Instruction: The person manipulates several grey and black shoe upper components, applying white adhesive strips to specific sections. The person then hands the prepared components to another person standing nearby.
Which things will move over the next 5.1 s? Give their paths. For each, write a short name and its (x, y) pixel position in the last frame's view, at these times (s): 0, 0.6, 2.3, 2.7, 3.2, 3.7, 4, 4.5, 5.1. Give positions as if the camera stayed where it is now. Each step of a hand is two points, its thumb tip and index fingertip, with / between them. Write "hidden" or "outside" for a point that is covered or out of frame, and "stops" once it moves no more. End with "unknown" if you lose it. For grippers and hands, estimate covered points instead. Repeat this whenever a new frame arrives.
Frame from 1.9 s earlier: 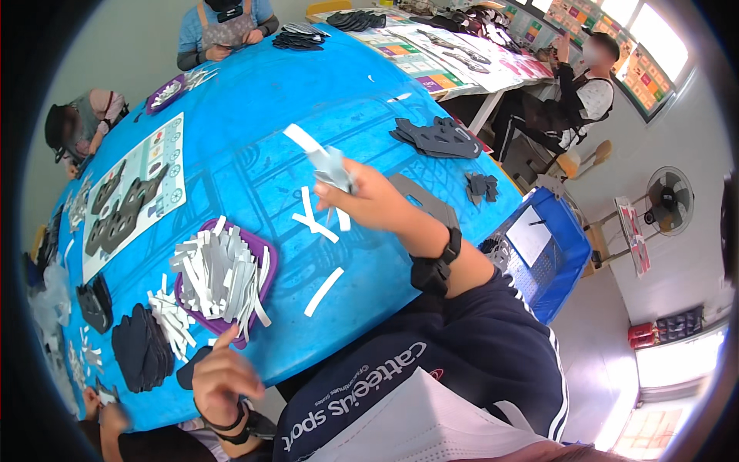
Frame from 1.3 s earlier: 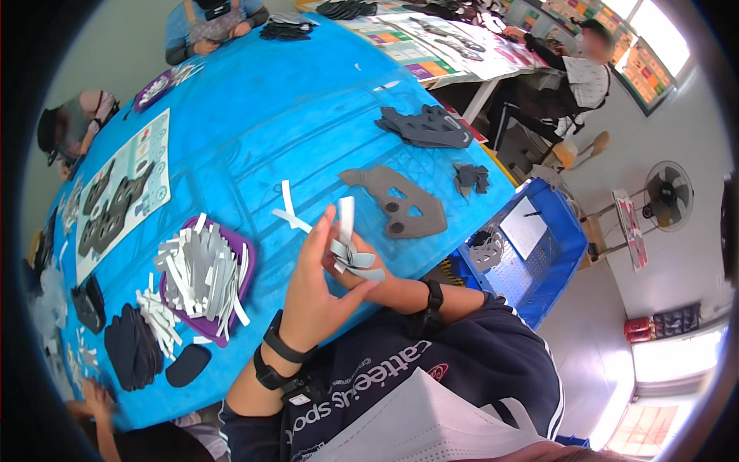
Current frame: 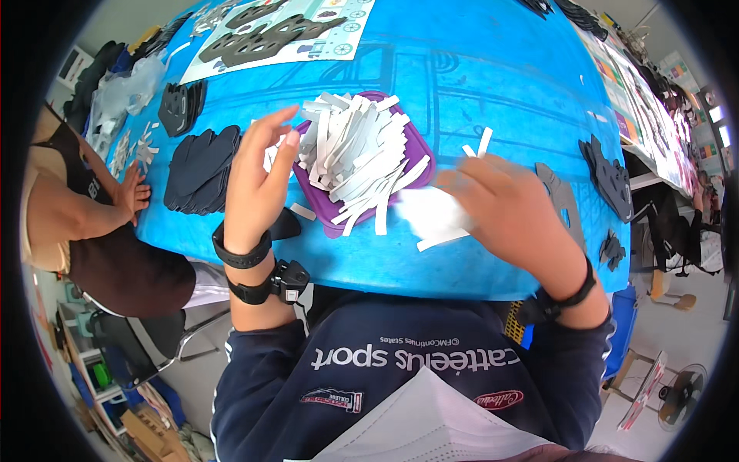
bunch of white strips: (430, 211) (364, 148) hidden hidden hidden hidden hidden hidden hidden
crossed pair of white strips: (478, 147) (478, 147) (478, 147) (478, 147) (478, 147) (478, 147) (478, 147) (480, 158) (461, 240)
left hand: (299, 139)/(299, 114) (364, 236)/(356, 179) (348, 180)/(365, 170) (345, 234)/(357, 196) (319, 221)/(330, 197) (335, 218)/(344, 185) (352, 222)/(363, 190) (358, 215)/(364, 175) (362, 223)/(367, 181)
right hand: (456, 211)/(442, 185) (388, 139)/(349, 126) (401, 164)/(387, 158) (396, 167)/(389, 161) (385, 202)/(376, 192) (393, 204)/(385, 193) (394, 205)/(382, 191) (478, 164)/(495, 158) (472, 244)/(463, 225)

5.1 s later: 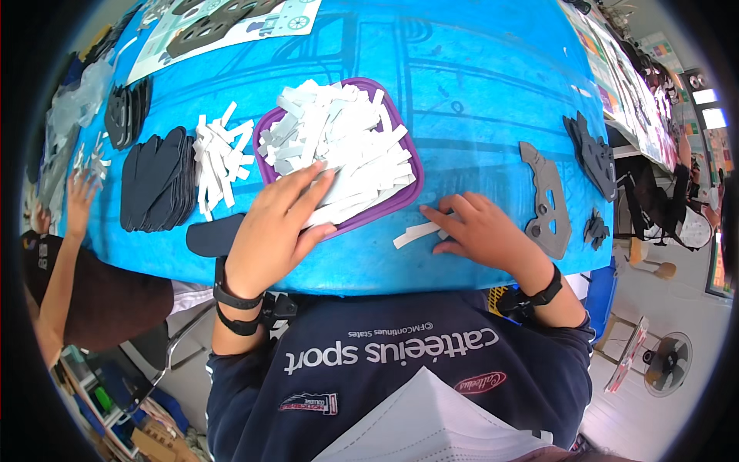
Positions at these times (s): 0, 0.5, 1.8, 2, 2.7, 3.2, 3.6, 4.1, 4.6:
purple basket of white strips: (338, 156) (335, 162) (338, 162) (339, 165) (333, 135) (290, 120) (285, 117) stops
crossed pair of white strips: (442, 232) (430, 213) hidden hidden hidden hidden hidden hidden hidden
single white strip: (416, 233) (396, 226) hidden hidden hidden hidden hidden hidden hidden
left hand: (331, 227)/(334, 180) (292, 177)/(289, 126) (319, 145)/(339, 110) (281, 125)/(295, 104) (283, 211)/(291, 197) (245, 199)/(251, 178) (289, 93)/(292, 62) (269, 83)/(259, 52) (149, 138)/(135, 120)
right hand: (455, 235)/(444, 217) (440, 209)/(423, 193) (360, 231)/(332, 200) (386, 231)/(364, 221) (517, 202)/(513, 173) (567, 277)/(572, 263) (605, 307)/(615, 303) (584, 297)/(586, 294) (604, 246)/(609, 250)

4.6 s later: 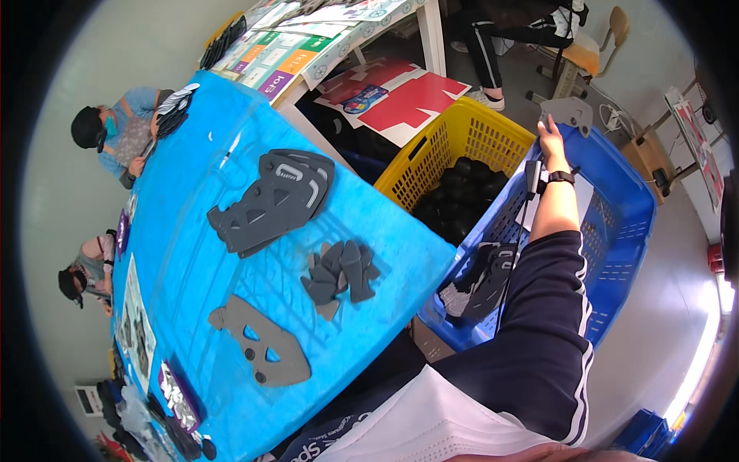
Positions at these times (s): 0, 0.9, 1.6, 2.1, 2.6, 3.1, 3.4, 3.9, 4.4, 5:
black and grey shoe upper: (566, 113) outside outside outside outside outside outside outside outside hidden
left hand: (149, 433)/(143, 429) outside outside outside outside outside outside outside outside outside
right hand: (538, 123)/(550, 114) outside outside outside outside outside outside outside outside outside

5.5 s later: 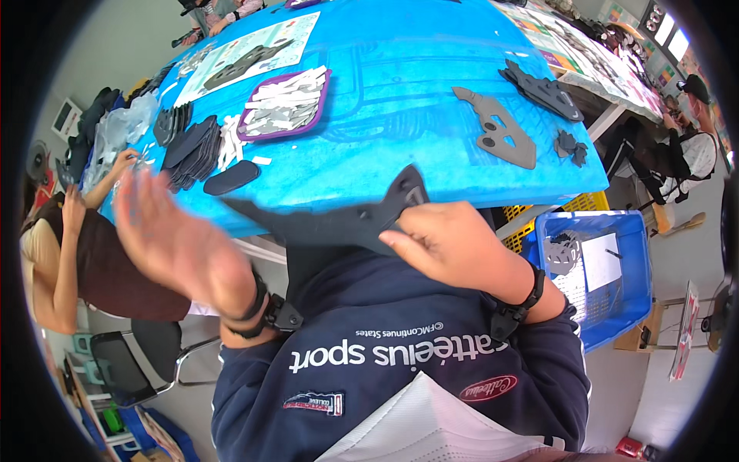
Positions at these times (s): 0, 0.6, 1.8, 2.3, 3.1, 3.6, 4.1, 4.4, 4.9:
black and grey shoe upper: (344, 224) (361, 279) (280, 174) (197, 134) (291, 221) (263, 232) (331, 241) (337, 240) (294, 246)
left hand: (282, 233)/(159, 144) (368, 281)/(371, 276) (307, 199)/(319, 201) (186, 101)/(194, 103) (315, 251)/(320, 222) (321, 308)/(339, 290) (347, 264)/(368, 259) (356, 259)/(367, 257) (297, 248)/(310, 250)
right hand: (385, 243)/(415, 246) (378, 290)/(402, 291) (324, 205)/(345, 222) (205, 105)/(217, 128) (323, 257)/(352, 284) (310, 293)/(364, 310) (357, 257)/(392, 279) (362, 256)/(396, 278) (408, 214)/(401, 219)

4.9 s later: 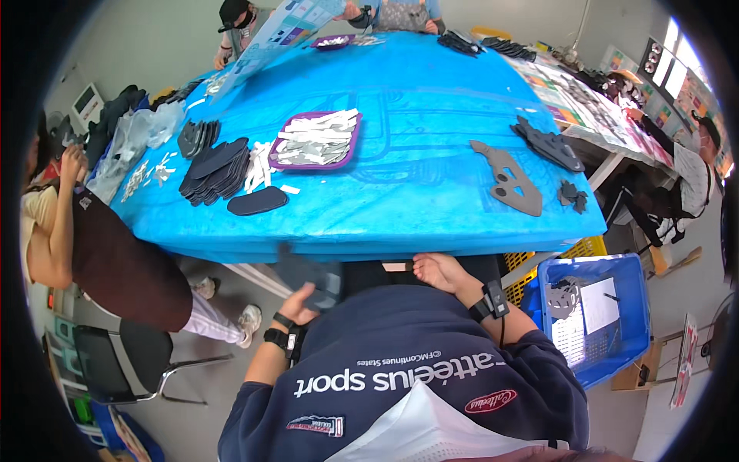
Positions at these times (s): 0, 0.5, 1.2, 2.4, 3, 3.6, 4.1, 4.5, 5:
black and grey shoe upper: (308, 277) (289, 268) (103, 274) (240, 244) (288, 241) (339, 281) (355, 268) (335, 269) (333, 275)
left hand: (311, 279)/(324, 283) (292, 268)/(305, 275) (105, 260)/(114, 254) (233, 252)/(249, 250) (329, 267)/(324, 256) (364, 318)/(367, 302) (377, 304)/(383, 293) (359, 291)/(365, 283) (367, 300)/(369, 298)
right hand: (422, 256)/(415, 260) (423, 254)/(418, 255) (477, 257)/(481, 260) (371, 269)/(380, 269) (339, 276)/(356, 259) (369, 322)/(391, 322) (382, 301)/(399, 317) (373, 295)/(382, 302) (374, 299)/(386, 309)

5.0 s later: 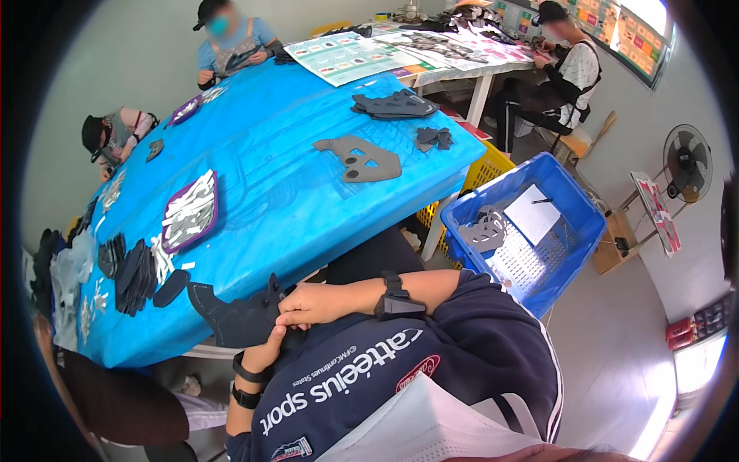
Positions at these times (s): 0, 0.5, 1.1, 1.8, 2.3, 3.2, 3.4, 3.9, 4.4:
black and grey shoe upper: (242, 319) (245, 315) (258, 329) (270, 329) (178, 354) (176, 344) (184, 345) (198, 356) (193, 351)
left hand: (281, 327)/(285, 323) (271, 322)/(274, 315) (294, 337)/(292, 331) (298, 341)/(299, 332) (180, 348)/(172, 340) (186, 336)/(179, 325) (199, 338)/(193, 328) (223, 345)/(215, 335) (222, 345)/(217, 329)
right hand: (279, 323)/(299, 326) (284, 330)/(297, 325) (298, 343)/(318, 342) (312, 334)/(330, 341) (565, 106)/(609, 106) (521, 91)/(527, 78) (552, 76)/(588, 82) (495, 79)/(496, 54) (424, 138)/(411, 116)

